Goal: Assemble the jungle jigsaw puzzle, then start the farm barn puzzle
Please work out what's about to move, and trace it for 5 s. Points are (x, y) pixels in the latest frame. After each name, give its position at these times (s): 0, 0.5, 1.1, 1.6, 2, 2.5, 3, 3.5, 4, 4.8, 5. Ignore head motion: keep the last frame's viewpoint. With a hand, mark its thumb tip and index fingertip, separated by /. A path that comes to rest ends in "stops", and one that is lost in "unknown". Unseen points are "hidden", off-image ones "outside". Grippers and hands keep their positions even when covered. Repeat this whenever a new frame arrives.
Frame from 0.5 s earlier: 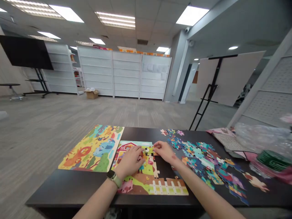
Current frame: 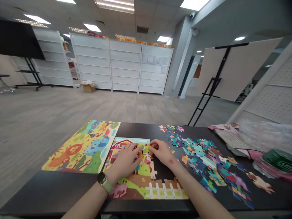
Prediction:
yellow-green puzzle edge piece: (146, 149) (187, 141) (182, 152) (171, 152) (171, 151) (174, 153) (173, 158) stops
green puzzle piece with cow spots: (176, 168) (176, 168) (176, 168) (176, 168) (176, 168) (176, 168) (176, 168) (176, 168) (176, 168) (168, 172) (166, 171)
pale blue puzzle edge piece: (209, 162) (209, 162) (209, 162) (209, 162) (209, 162) (209, 162) (209, 163) (171, 149) (172, 150) (170, 149) (170, 149)
left hand: (140, 158)/(144, 149) (140, 158)/(143, 148) (172, 155)/(167, 146) (166, 156)/(168, 155) (165, 156)/(167, 158) (167, 160)/(170, 156) (170, 162)/(171, 163) (170, 163)/(168, 163) (169, 164)/(167, 163) (163, 171)/(161, 169) (164, 179)/(160, 172)
right hand: (151, 148)/(150, 146) (186, 135)/(182, 133) (189, 149)/(185, 147) (177, 158)/(170, 154) (176, 161)/(171, 153) (172, 171)/(171, 157) (214, 169)/(210, 162) (174, 148)/(170, 146) (177, 147)/(172, 146) (197, 155)/(190, 152) (196, 155)/(190, 153)

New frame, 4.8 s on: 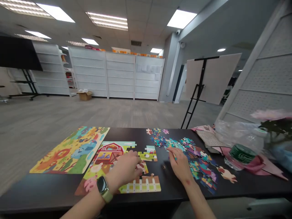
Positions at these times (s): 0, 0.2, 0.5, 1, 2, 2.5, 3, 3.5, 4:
yellow-green puzzle edge piece: (153, 157) (153, 157) (153, 157) (153, 157) (153, 157) (152, 152) (150, 150) stops
green puzzle piece with cow spots: (143, 167) (143, 168) (142, 167) (155, 166) (154, 163) (153, 160) stops
cream and brown puzzle piece: (149, 131) (149, 131) (149, 131) (149, 131) (149, 131) (149, 131) (149, 131) (149, 132) (142, 159)
left hand: (140, 167)/(139, 166) (141, 175)/(139, 170) (139, 173)/(141, 166) (153, 164)/(152, 163) (148, 162)/(151, 162) (147, 157)/(149, 158) (148, 148)/(149, 147) (154, 131)/(153, 129) (141, 154)/(139, 155)
right hand: (171, 152)/(167, 151) (171, 153)/(167, 152) (170, 155)/(167, 155) (158, 167)/(155, 164) (165, 165)/(157, 157) (169, 166)/(160, 161) (166, 165)/(159, 162) (166, 164)/(159, 162) (164, 162)/(158, 162)

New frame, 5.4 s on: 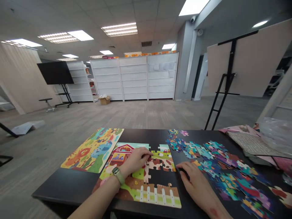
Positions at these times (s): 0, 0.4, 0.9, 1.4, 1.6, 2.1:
green puzzle piece with cow spots: (168, 165) (168, 165) (168, 165) (166, 161) (166, 162) (165, 159)
left hand: (148, 155)/(154, 157) (159, 189)/(160, 172) (159, 189)/(162, 171) (157, 185)/(161, 172) stops
right hand: (182, 170)/(176, 169) (183, 170)/(176, 170) (173, 174)/(164, 166) (175, 167)/(166, 165) (172, 166)/(166, 160) (173, 163)/(164, 159)

